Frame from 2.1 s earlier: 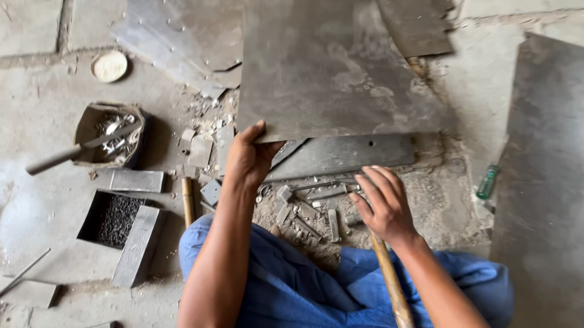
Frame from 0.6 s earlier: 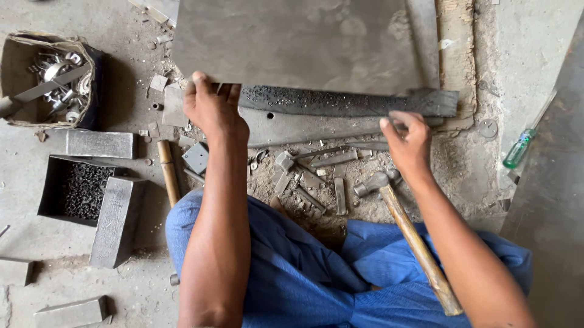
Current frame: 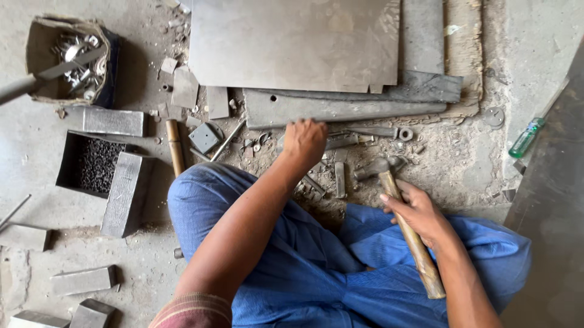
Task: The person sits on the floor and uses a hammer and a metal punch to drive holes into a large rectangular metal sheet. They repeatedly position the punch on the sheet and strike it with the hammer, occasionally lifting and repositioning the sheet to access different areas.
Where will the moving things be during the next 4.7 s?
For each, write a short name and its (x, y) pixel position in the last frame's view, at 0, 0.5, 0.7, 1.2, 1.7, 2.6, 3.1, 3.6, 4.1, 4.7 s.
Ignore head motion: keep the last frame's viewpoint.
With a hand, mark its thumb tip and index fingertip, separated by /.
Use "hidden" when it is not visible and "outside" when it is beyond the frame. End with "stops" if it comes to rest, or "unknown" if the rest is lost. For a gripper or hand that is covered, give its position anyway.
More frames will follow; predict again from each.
large rectangular metal sheet: (294, 41) (294, 41) (294, 41) (294, 41) (294, 41) (294, 41) (294, 41) (294, 41) (294, 41) outside
wooden-handled ball-peen hammer: (407, 223) (409, 231) (404, 227) (437, 179) (476, 129) (418, 177) (419, 158) (405, 128) (405, 162) (382, 197)
slim metal punch: (327, 134) (347, 50) (354, 48) (370, 67) (377, 89) (330, 58) (338, 61) (346, 83) (338, 91) (260, 86)
left hand: (323, 128)/(316, 134) (350, 60)/(353, 59) (361, 58)/(361, 57) (373, 80)/(371, 80) (377, 94)/(374, 92) (340, 68)/(342, 63) (343, 73)/(345, 71) (344, 90)/(347, 85) (337, 94)/(341, 86) (266, 71)/(270, 91)
right hand: (383, 199)/(383, 184) (377, 204)/(376, 185) (381, 202)/(378, 178) (422, 178)/(446, 132) (457, 132)/(491, 87) (407, 167)/(434, 128) (408, 152)/(443, 102) (392, 119)/(418, 69) (391, 147)/(408, 102) (372, 168)/(371, 165)

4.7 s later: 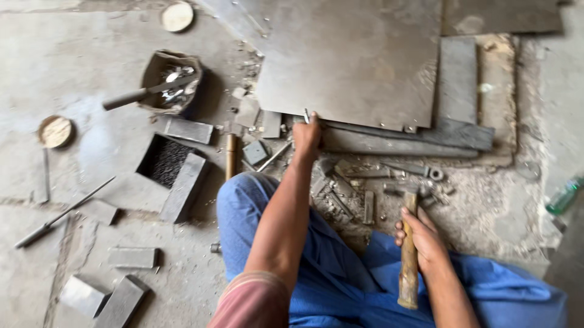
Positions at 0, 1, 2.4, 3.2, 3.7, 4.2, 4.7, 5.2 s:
large rectangular metal sheet: (349, 55) (376, 61) (380, 73) (382, 72) (424, 73) stops
wooden-handled ball-peen hammer: (410, 241) (400, 246) (537, 203) (412, 260) (409, 252) (407, 247) (436, 216) (432, 166)
slim metal punch: (308, 121) (350, 127) (390, 116) (289, 90) (334, 90) (364, 100) (389, 109) (389, 121)
left hand: (313, 110)/(314, 127) (362, 122)/(364, 134) (398, 120)/(395, 118) (293, 97)/(293, 98) (333, 92)/(329, 97) (369, 95)/(364, 88) (389, 111)/(391, 111) (391, 121)/(393, 119)
right hand: (402, 211)/(401, 209) (391, 214)/(391, 212) (470, 169)/(499, 127) (407, 232)/(403, 236) (402, 224)/(399, 229) (402, 223)/(399, 221) (429, 219)/(451, 183) (423, 174)/(443, 139)

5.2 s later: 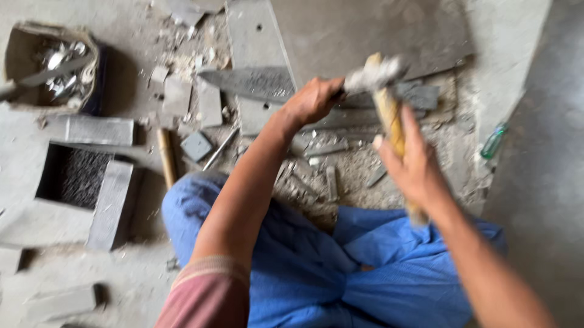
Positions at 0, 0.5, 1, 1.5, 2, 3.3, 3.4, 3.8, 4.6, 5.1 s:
large rectangular metal sheet: (372, 38) (364, 37) (353, 6) (362, 10) outside (323, 24) (323, 24) (323, 24) (315, 31) (299, 30)
wooden-handled ball-peen hammer: (396, 137) (376, 218) (365, 211) (365, 211) (365, 211) (399, 200) (446, 171) (421, 120) (364, 217) (363, 215)
slim metal punch: (339, 93) (276, 65) (277, 55) (278, 43) (277, 41) (327, 69) (338, 73) (350, 90) (229, 38) (317, 79)
left hand: (342, 93)/(343, 90) (281, 64)/(269, 73) (293, 60)/(289, 76) (290, 33)/(291, 60) (288, 37)/(292, 60) (335, 71)/(331, 66) (344, 77)/(341, 72) (350, 93)/(351, 92) (243, 34)/(244, 38) (335, 76)/(329, 88)
right hand: (382, 144)/(396, 107) (360, 203)/(361, 197) (329, 92)/(316, 107) (379, 141)/(376, 144) (394, 116)/(396, 120) (385, 180)/(392, 153) (442, 162)/(445, 162) (402, 119)/(422, 83) (356, 185)/(353, 179) (352, 186)/(352, 178)

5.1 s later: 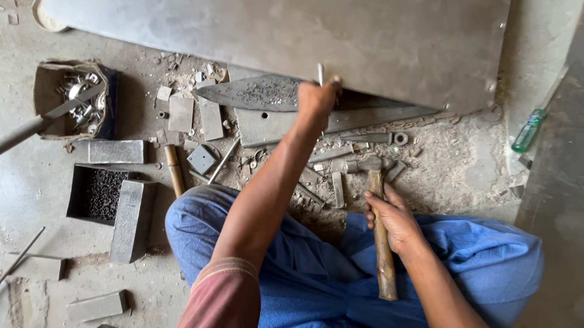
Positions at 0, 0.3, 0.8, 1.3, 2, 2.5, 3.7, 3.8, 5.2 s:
large rectangular metal sheet: (292, 36) (290, 34) (290, 34) (290, 34) (287, 25) (270, 15) (308, 35) (308, 35) (308, 6)
wooden-handled ball-peen hammer: (381, 226) (380, 228) (380, 225) (534, 182) (376, 219) (374, 221) (381, 209) (402, 190) (380, 212)
slim metal punch: (321, 82) (296, 69) (314, 69) (345, 74) (203, 78) (196, 54) (310, 62) (320, 62) (176, 106)
left hand: (340, 77)/(336, 90) (301, 54)/(307, 62) (319, 64)/(311, 59) (347, 77)/(345, 73) (215, 63)/(213, 58) (216, 44)/(211, 52) (317, 61)/(311, 55) (327, 61)/(324, 55) (179, 88)/(186, 92)
right hand: (366, 195)/(366, 185) (369, 195)/(365, 188) (368, 193)/(366, 184) (469, 144)/(506, 99) (364, 186)/(362, 180) (361, 189)/(360, 186) (365, 188)/(374, 158) (387, 180)/(402, 144) (378, 140)/(378, 134)

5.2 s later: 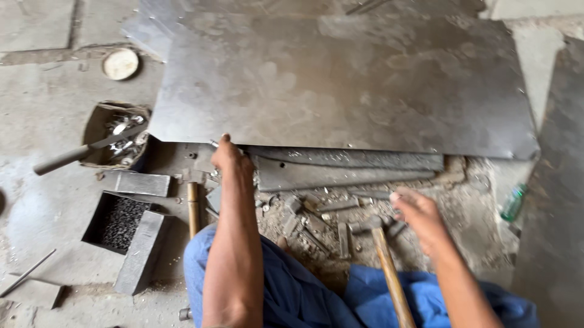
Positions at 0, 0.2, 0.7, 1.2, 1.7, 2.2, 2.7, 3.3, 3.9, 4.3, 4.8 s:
large rectangular metal sheet: (342, 84) (353, 80) (358, 75) (293, 63) (266, 104) (266, 104) (266, 104) (266, 104) (300, 81) (318, 91) (305, 100)
wooden-handled ball-peen hammer: (389, 272) (389, 272) (389, 272) (389, 272) (389, 272) (410, 289) (495, 213) (409, 241) (407, 286) (409, 281) (405, 282)
slim metal punch: (219, 148) (216, 133) (231, 151) (286, 153) (320, 156) (310, 120) (327, 124) (283, 85) (243, 203) (317, 175) (335, 119)
left hand: (225, 133)/(229, 137) (224, 117)/(227, 124) (240, 137)/(242, 144) (290, 141)/(300, 144) (316, 140)/(322, 140) (316, 121)/(316, 118) (328, 129)/(327, 124) (293, 92)/(296, 85) (236, 199)/(256, 181) (314, 171)/(308, 168) (340, 125)/(343, 126)
right hand: (394, 198)/(394, 193) (413, 163)/(403, 168) (423, 122)/(432, 123) (437, 48)/(457, 33) (395, 236)/(406, 217) (396, 264)/(396, 243) (454, 194)/(472, 144) (394, 225)/(399, 197) (395, 264)/(392, 245) (397, 258)/(391, 246) (396, 252)/(389, 243)

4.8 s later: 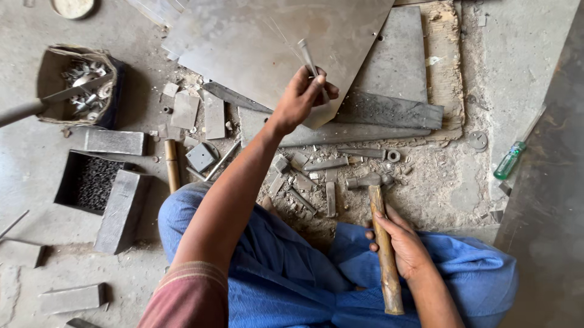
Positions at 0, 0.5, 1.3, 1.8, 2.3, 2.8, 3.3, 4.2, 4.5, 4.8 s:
large rectangular metal sheet: (278, 44) (278, 44) (278, 44) (290, 46) (292, 49) (292, 49) (292, 49) (333, 62) stops
wooden-handled ball-peen hammer: (384, 242) (390, 216) (382, 206) (381, 242) (377, 237) (466, 184) (389, 141) (382, 246) stops
slim metal punch: (314, 70) (333, 77) (329, 55) (342, 95) (322, 71) (337, 80) (339, 91) (321, 101) (318, 75) (315, 80)
left hand: (320, 77)/(324, 78) (339, 85)/(337, 85) (333, 72)/(338, 66) (336, 118)/(336, 92) (329, 69)/(328, 70) (343, 88)/(341, 82) (341, 91)/(347, 82) (336, 102)/(337, 114) (322, 69)/(325, 64) (321, 76)/(316, 73)
right hand: (377, 214)/(371, 205) (393, 203)/(402, 175) (377, 193)/(383, 168) (377, 214)/(372, 211) (378, 210)/(372, 208) (451, 206)/(473, 173) (384, 150)/(397, 109) (375, 219)/(372, 217) stops

